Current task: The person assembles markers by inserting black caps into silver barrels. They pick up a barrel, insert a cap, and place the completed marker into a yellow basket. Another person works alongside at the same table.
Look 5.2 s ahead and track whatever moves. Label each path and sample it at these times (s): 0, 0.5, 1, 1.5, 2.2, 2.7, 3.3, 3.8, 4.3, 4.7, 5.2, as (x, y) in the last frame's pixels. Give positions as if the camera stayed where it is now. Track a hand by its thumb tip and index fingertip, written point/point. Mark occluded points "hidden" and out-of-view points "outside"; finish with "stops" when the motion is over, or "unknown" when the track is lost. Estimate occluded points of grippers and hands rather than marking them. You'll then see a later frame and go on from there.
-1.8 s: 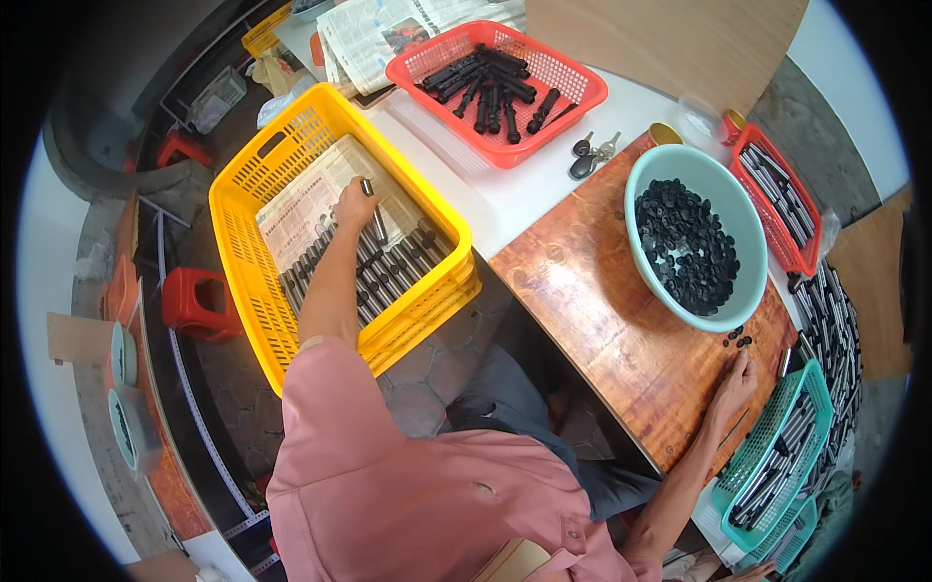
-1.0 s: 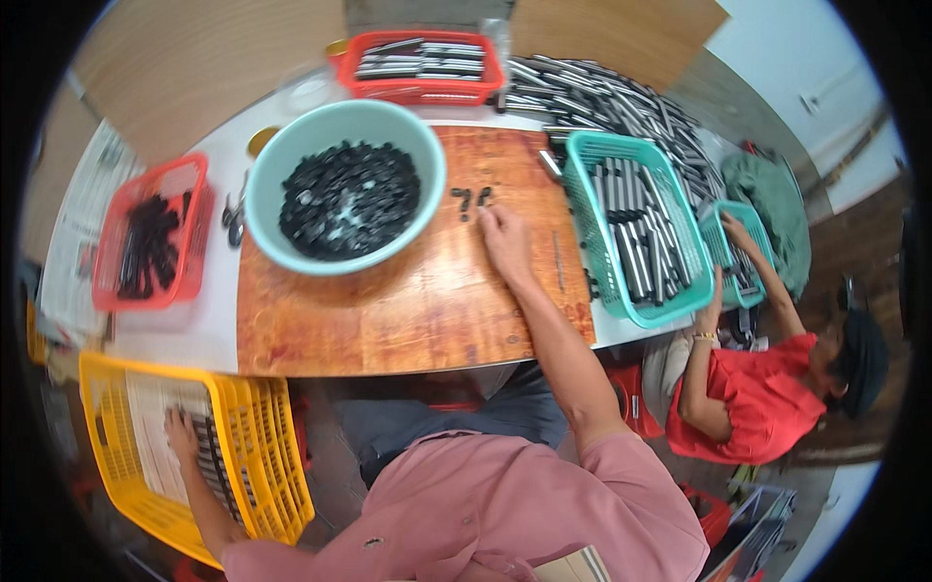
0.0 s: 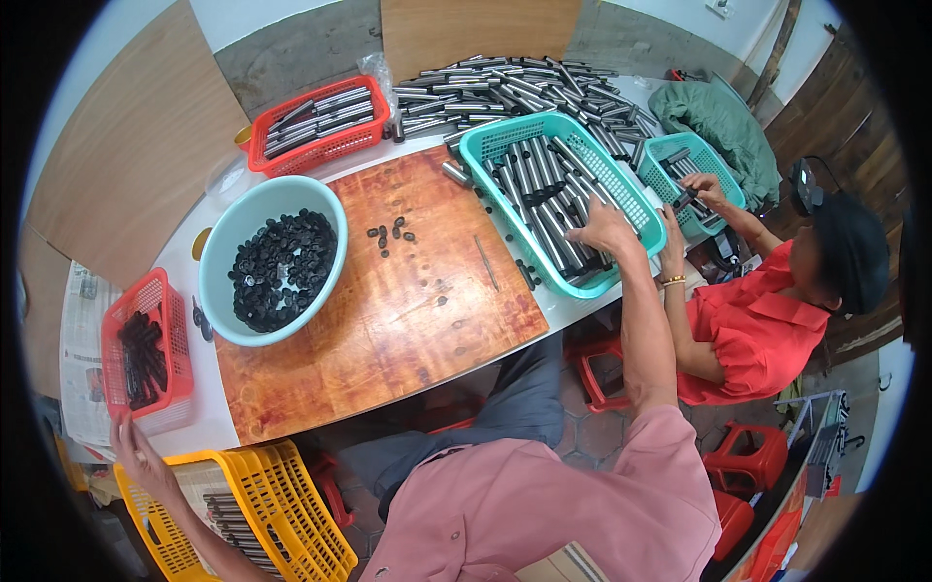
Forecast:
bunch of silver barrels: hidden (582, 213) (567, 212) (542, 175) (442, 191) (446, 202) stops
bunch of silver barrels: hidden hidden hidden hidden hidden hidden (584, 225) (583, 217) (497, 167) (420, 217) (417, 227)
left hand: (133, 430)/(127, 415) (335, 340)/(340, 328) (355, 319)/(357, 312) (352, 317)/(354, 310) stops
right hand: (570, 237)/(595, 197) (568, 242)/(587, 192) (583, 234)/(581, 200) (552, 201)/(550, 156) (444, 220)/(449, 187) (514, 183)/(522, 162) (578, 222)/(592, 202) (583, 219)/(595, 196) (519, 198)/(528, 155) (447, 234)/(444, 214) (438, 244)/(441, 234)

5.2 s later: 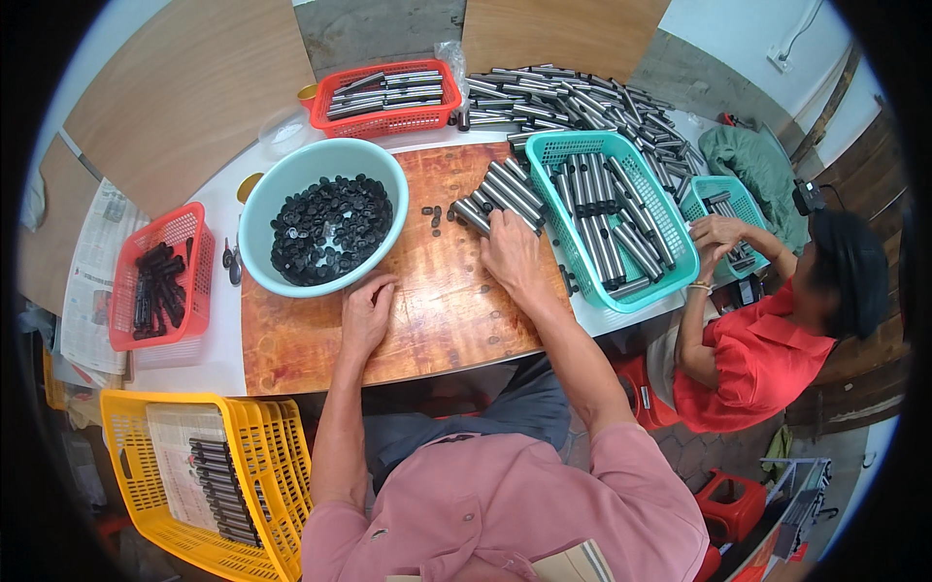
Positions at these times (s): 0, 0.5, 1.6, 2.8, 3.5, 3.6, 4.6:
silver marker barrel: (475, 220) (480, 220) (436, 284) stops
small black oval cap: hidden (461, 223) (461, 223) (461, 223) (456, 234) (457, 236) (462, 254)
left hand: (390, 284)/(393, 279) (391, 286)/(393, 281) (433, 279)/(439, 261) stops
right hand: (490, 235)/(496, 226) (497, 240)/(502, 224) (454, 307)/(459, 288) (458, 283)/(458, 280) (464, 240)/(461, 236) (466, 240)/(462, 238) (466, 259)/(475, 246)

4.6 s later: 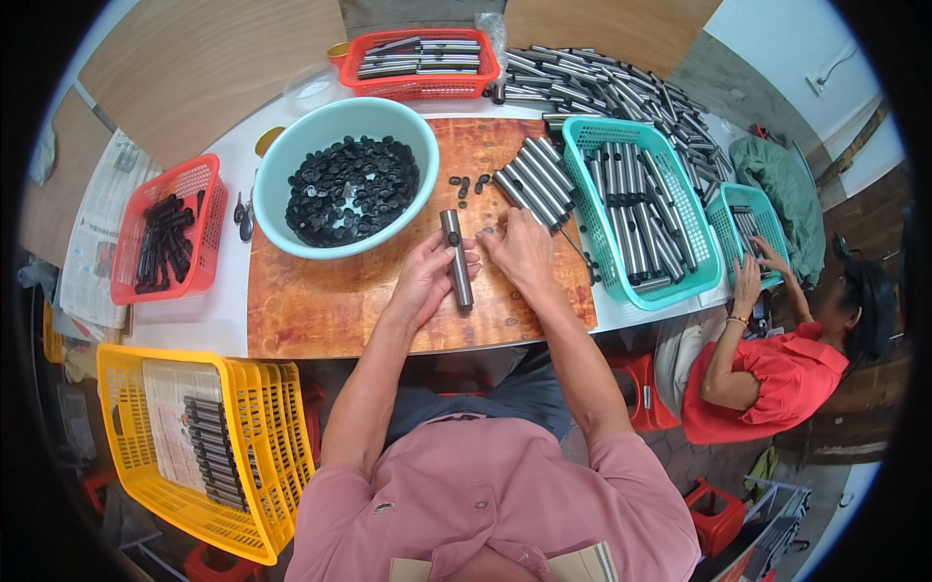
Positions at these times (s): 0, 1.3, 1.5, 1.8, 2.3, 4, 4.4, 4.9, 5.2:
silver marker barrel: (456, 260) (458, 263) (457, 264) (457, 265) (451, 274) (459, 279) (457, 282) (455, 270) (457, 269)
small black oval cap: (488, 230) (459, 241) (458, 242) (458, 243) hidden hidden hidden hidden hidden
left hand: (454, 248)/(461, 233) (450, 242)/(462, 227) (450, 244)/(460, 230) (448, 243)/(457, 231) (446, 240)/(462, 247) (471, 248)/(479, 270) (469, 260)/(479, 270) (467, 272)/(471, 247) (464, 272)/(469, 244)
right hand: (491, 235)/(502, 223) (466, 251)/(468, 236) (466, 251)/(467, 236) (464, 253)/(465, 238) (467, 236)/(469, 222) (476, 242)/(481, 217) (480, 246)/(484, 217) (483, 247)/(478, 225) (483, 253)/(476, 233)

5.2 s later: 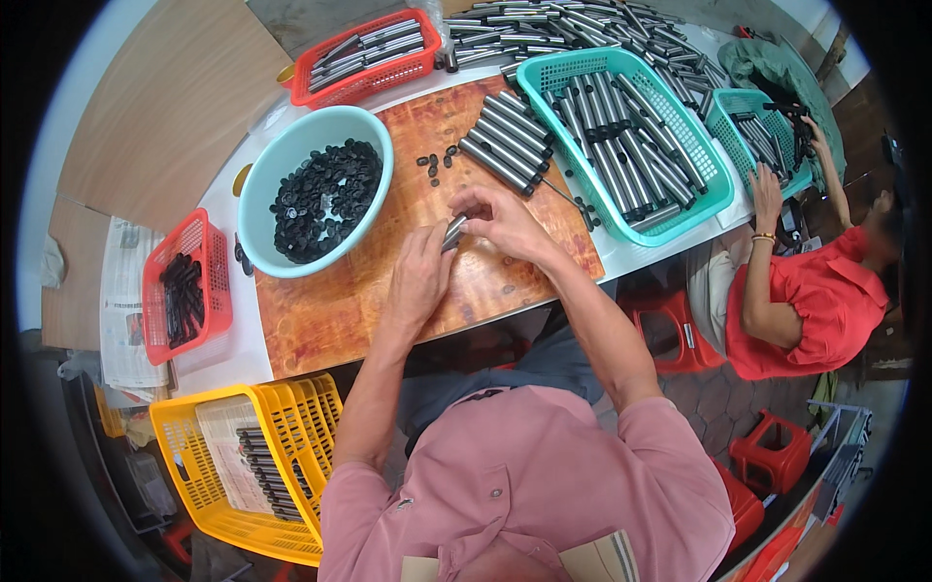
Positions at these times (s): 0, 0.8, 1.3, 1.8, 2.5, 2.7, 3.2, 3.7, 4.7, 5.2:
silver marker barrel: (443, 249) (444, 251) (444, 261) (450, 273) (435, 263) (424, 281) (410, 292) (405, 290) (421, 294) (197, 459)
left hand: (451, 250)/(446, 222) (456, 250)/(451, 233) (459, 254)/(450, 241) (461, 258)/(451, 246) (429, 241)/(432, 230) (408, 250)/(427, 242) (412, 298)/(401, 269) (398, 294)/(397, 271) (361, 286)/(387, 268) (202, 436)/(184, 432)
right hand: (465, 226)/(454, 208) (450, 209)/(452, 205) (434, 202)/(444, 198) (434, 205)/(443, 201) (460, 161)/(456, 181) (455, 163)/(454, 185) (452, 168)/(456, 189) (454, 169)/(459, 188) (463, 167)/(470, 185) (469, 161)/(475, 180)

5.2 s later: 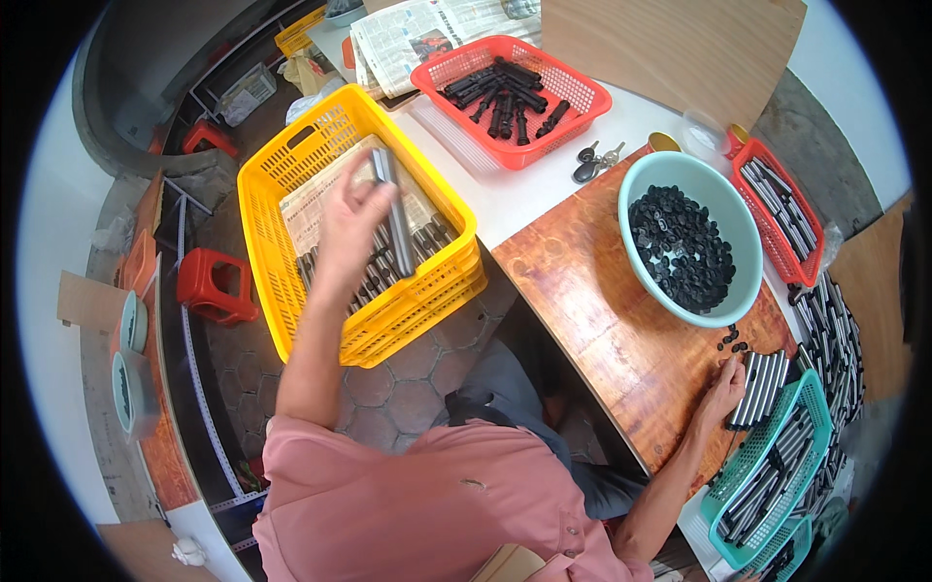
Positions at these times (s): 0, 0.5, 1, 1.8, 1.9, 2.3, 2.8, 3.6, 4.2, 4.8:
silver marker barrel: (746, 390) (746, 390) (746, 390) (746, 390) (746, 390) (740, 379) (732, 381) (693, 385) (683, 375) (684, 377)
left hand: (396, 188)/(377, 155) (390, 183)/(375, 168) (393, 201)/(380, 197) (383, 199)/(371, 187) (384, 198)/(371, 183) (375, 122)/(370, 109) (659, 314)/(676, 309) (693, 367)/(699, 370) (689, 350)/(698, 363) (691, 353)/(698, 360)
right hand: (735, 357)/(720, 367) (733, 359)/(722, 377) (731, 358)/(720, 374) (711, 352)/(708, 358) (711, 358)/(712, 363) (726, 401)/(734, 405) (714, 399)/(723, 401) (665, 404)/(678, 403) (726, 358)/(734, 352) (714, 356)/(713, 352)

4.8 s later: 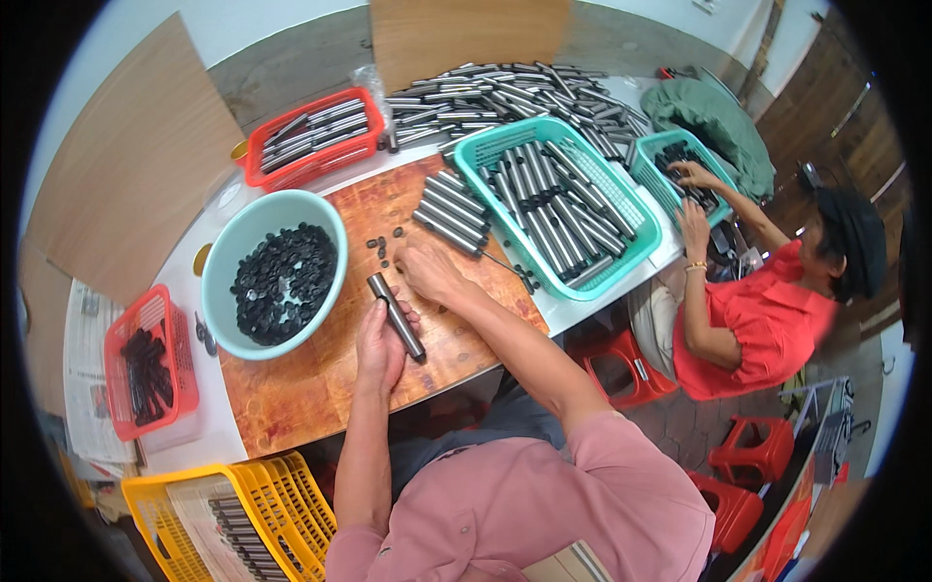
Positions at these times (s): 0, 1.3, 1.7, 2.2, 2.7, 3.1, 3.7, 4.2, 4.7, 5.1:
silver marker barrel: (398, 317) (403, 316) (403, 317) (394, 320) (384, 319) (381, 307) (387, 301) stops
small black oval cap: (398, 263) (406, 270) (404, 271) (402, 271) (397, 266) (424, 267) (448, 266) (451, 277) stops
left hand: (380, 300)/(396, 289) (394, 305)/(403, 289) (393, 307)/(400, 292) (373, 300)/(390, 292) (361, 292)/(380, 281) (359, 280)/(380, 274) (369, 274)/(387, 267) (378, 279)/(396, 268) stops
right hand: (406, 262)/(404, 261) (411, 273)/(414, 264) (410, 273)/(409, 264) (406, 272)/(406, 265) (401, 269)/(401, 259) (430, 276)/(428, 270) (449, 276)/(450, 264) stops

